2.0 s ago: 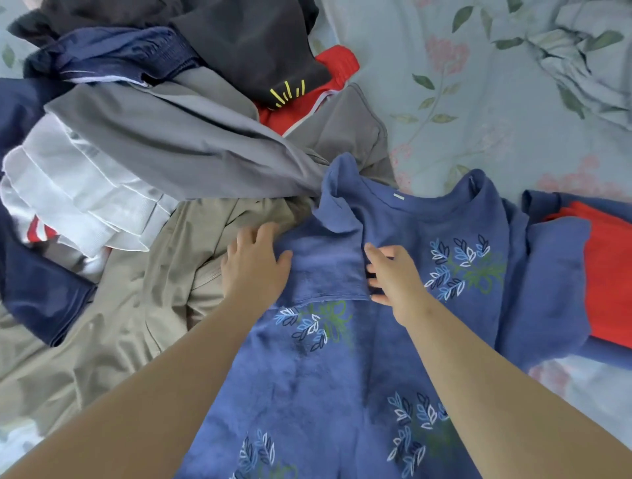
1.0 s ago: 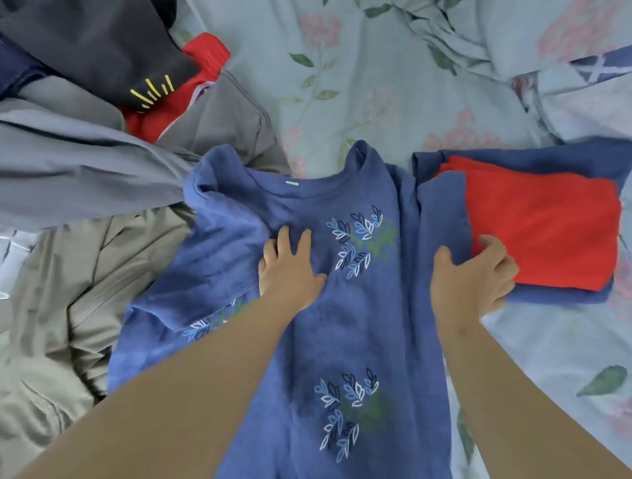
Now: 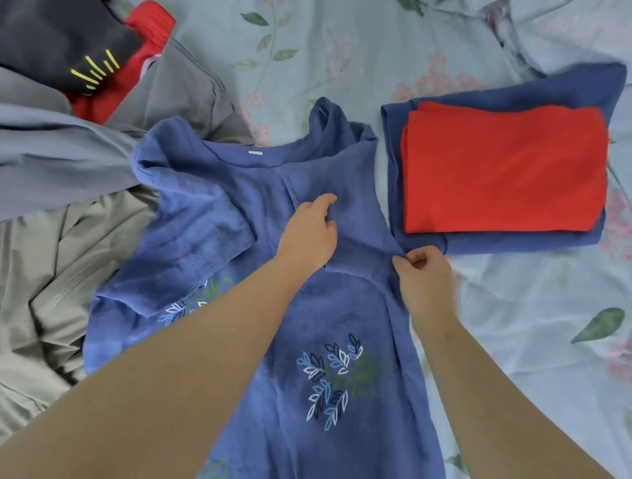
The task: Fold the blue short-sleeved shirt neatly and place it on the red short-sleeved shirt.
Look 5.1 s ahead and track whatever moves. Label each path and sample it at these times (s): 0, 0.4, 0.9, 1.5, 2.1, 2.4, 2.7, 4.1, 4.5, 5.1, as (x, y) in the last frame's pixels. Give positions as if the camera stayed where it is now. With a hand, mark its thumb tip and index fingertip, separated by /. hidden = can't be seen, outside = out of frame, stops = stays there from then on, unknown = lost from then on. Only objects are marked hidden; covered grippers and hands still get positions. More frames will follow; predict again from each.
blue short-sleeved shirt with leaf embroidery: (301, 321) (330, 323) (260, 332) (206, 337) (204, 348) (198, 365) (184, 369) (208, 366) (220, 335) (263, 244)
left hand: (326, 217)/(334, 191) (385, 203)/(356, 186) (277, 184)/(286, 184) (173, 202)/(160, 192) (179, 289)/(162, 281) (166, 307)/(176, 306) (171, 375)/(164, 364) (183, 306)/(166, 325) (185, 242)/(143, 216) (207, 95)/(210, 82)
right hand: (398, 255)/(403, 259) (386, 278)/(402, 286) (292, 304)/(283, 288) (248, 358)/(244, 342) (198, 431)/(223, 413) (206, 454)/(214, 466) outside (262, 313)/(286, 337) (250, 232)/(261, 240) (323, 96)/(335, 71)

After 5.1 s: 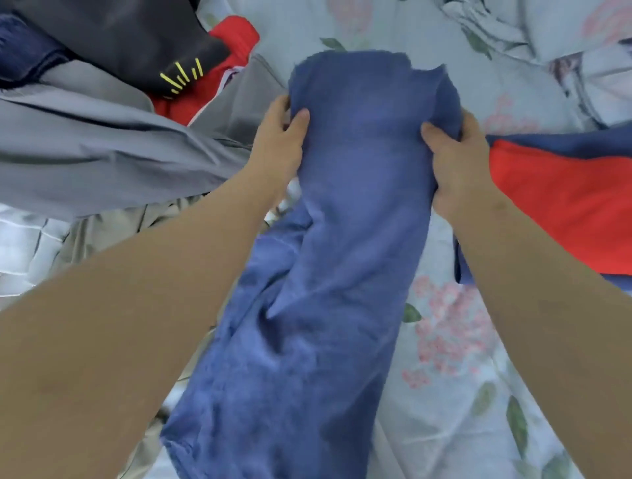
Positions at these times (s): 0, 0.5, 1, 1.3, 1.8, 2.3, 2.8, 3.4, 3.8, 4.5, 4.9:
blue short-sleeved shirt with leaf embroidery: (336, 262) (347, 293) (327, 306) (322, 313) (322, 324) (327, 335) (334, 325) (354, 244) (357, 288) (355, 320) (359, 265)
left hand: (306, 114)/(307, 102) (314, 231)/(306, 240) (274, 295)/(262, 294) (255, 349)/(230, 333) (243, 396)/(233, 396) (224, 464)/(214, 463) (229, 379)/(232, 393) (282, 336)/(308, 294) (285, 381)/(297, 394) (315, 322)/(299, 323) (324, 174)/(315, 114)
right hand: (419, 127)/(432, 105) (403, 259)/(422, 262) (359, 338)/(365, 344) (334, 394)/(341, 396) (339, 452)/(351, 461) outside (385, 433)/(370, 438) (379, 362)/(360, 320) (407, 411)/(386, 419) (399, 308)/(398, 306) (437, 190)/(470, 151)

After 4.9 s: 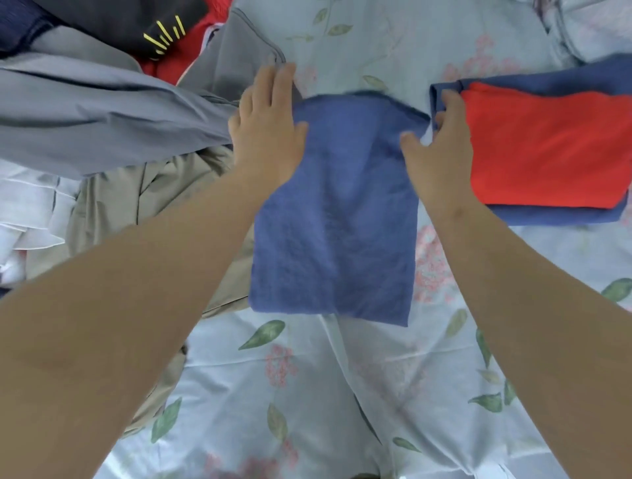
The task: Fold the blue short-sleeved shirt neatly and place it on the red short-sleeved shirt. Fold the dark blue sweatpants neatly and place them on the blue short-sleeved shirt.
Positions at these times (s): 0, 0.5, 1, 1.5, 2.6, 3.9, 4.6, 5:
blue short-sleeved shirt with leaf embroidery: (341, 207) (342, 209) (355, 263) (366, 261) (360, 317) (524, 144) stops
left hand: (303, 122)/(291, 64) (310, 252)/(284, 246) (327, 271)/(314, 263) (339, 262)/(310, 251) (344, 334)/(324, 338) (409, 209)/(409, 187) (114, 380)/(129, 335) outside/(5, 397)
right hand: (407, 131)/(439, 93) (382, 265)/(389, 262) (409, 283)/(414, 280) (441, 254)/(433, 246) (403, 331)/(411, 330) (492, 221)/(505, 195) (192, 381)/(211, 332) (36, 424)/(72, 371)

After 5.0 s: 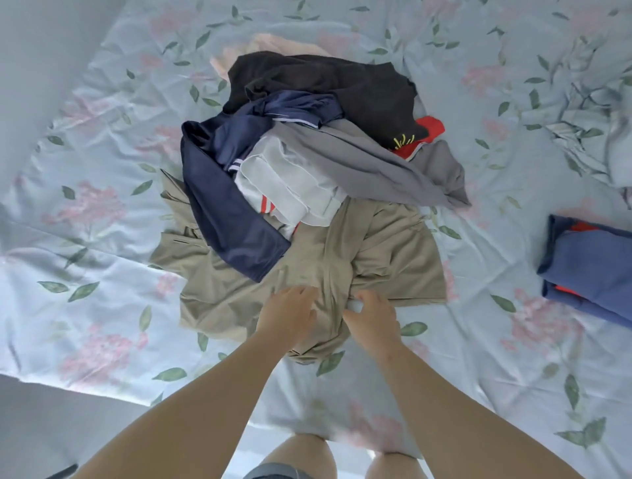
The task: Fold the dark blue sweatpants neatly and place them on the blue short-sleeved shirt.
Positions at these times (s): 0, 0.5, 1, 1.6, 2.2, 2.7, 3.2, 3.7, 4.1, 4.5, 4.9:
dark blue sweatpants with white stripes: (217, 148) (215, 148) (217, 151) (262, 137) (309, 168) (313, 164) (357, 175) (391, 218) (396, 217) (370, 214) (384, 125)
left hand: (309, 301)/(314, 292) (275, 258)/(278, 233) (253, 217)/(252, 220) (290, 190)/(306, 193) (374, 278)/(391, 295) (340, 159)/(340, 164) (352, 163)/(356, 194) (447, 193)/(470, 184) (373, 136)/(373, 172) (450, 96)/(453, 86) unknown
right hand: (347, 308)/(354, 291) (335, 296)/(340, 287) (331, 279)/(337, 269) (356, 178)/(325, 196) (372, 243)/(360, 240) (415, 242)/(393, 241) (409, 183)/(394, 158) (462, 189)/(425, 210) (471, 183)/(452, 155) (508, 115)/(478, 163) outside

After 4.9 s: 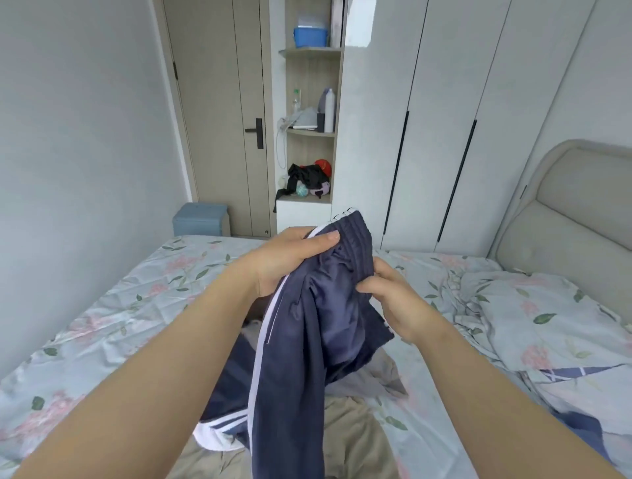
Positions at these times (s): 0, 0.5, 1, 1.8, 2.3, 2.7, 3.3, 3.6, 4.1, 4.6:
dark blue sweatpants with white stripes: (311, 336) (315, 273) (345, 200) (355, 262) (350, 278) (337, 311) (325, 308) (333, 279) (328, 300) (311, 297)
left hand: (338, 235)/(347, 244) (294, 140)/(292, 158) (285, 46)/(292, 51) (284, 135)/(278, 147) (250, 157)/(268, 160) (261, 219)/(272, 227) (331, 223)/(313, 211) (308, 193)/(321, 182) (289, 234)/(287, 234) (274, 225)/(269, 225)
right hand: (354, 288)/(343, 266) (383, 253)/(381, 263) (462, 77)/(458, 78) (432, 156)/(451, 177) (431, 203)/(418, 187) (396, 227)/(393, 227) (344, 250)/(326, 226) (347, 231)/(346, 211) (351, 237)/(347, 245) (346, 225)/(341, 228)

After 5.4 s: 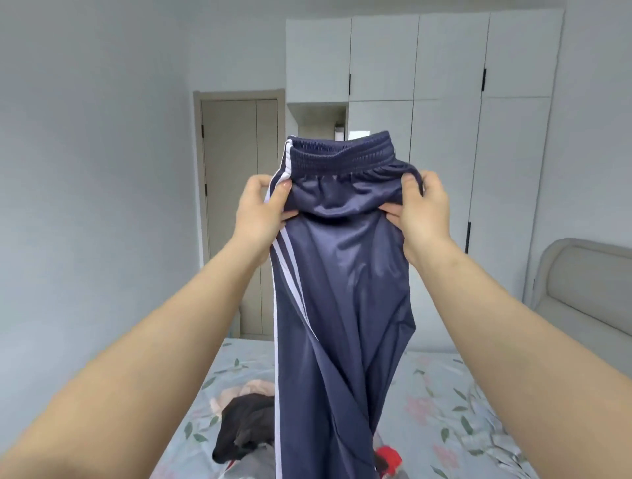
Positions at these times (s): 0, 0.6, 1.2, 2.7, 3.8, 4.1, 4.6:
dark blue sweatpants with white stripes: (341, 306) (369, 292) (355, 399) (361, 478) outside outside outside
left hand: (285, 176)/(281, 183) (284, 156)/(287, 160) (304, 313)/(307, 323) (296, 353)/(278, 377) outside outside outside
right hand: (407, 174)/(399, 181) (400, 146)/(410, 148) (379, 307)/(381, 319) (404, 336)/(407, 350) outside outside outside

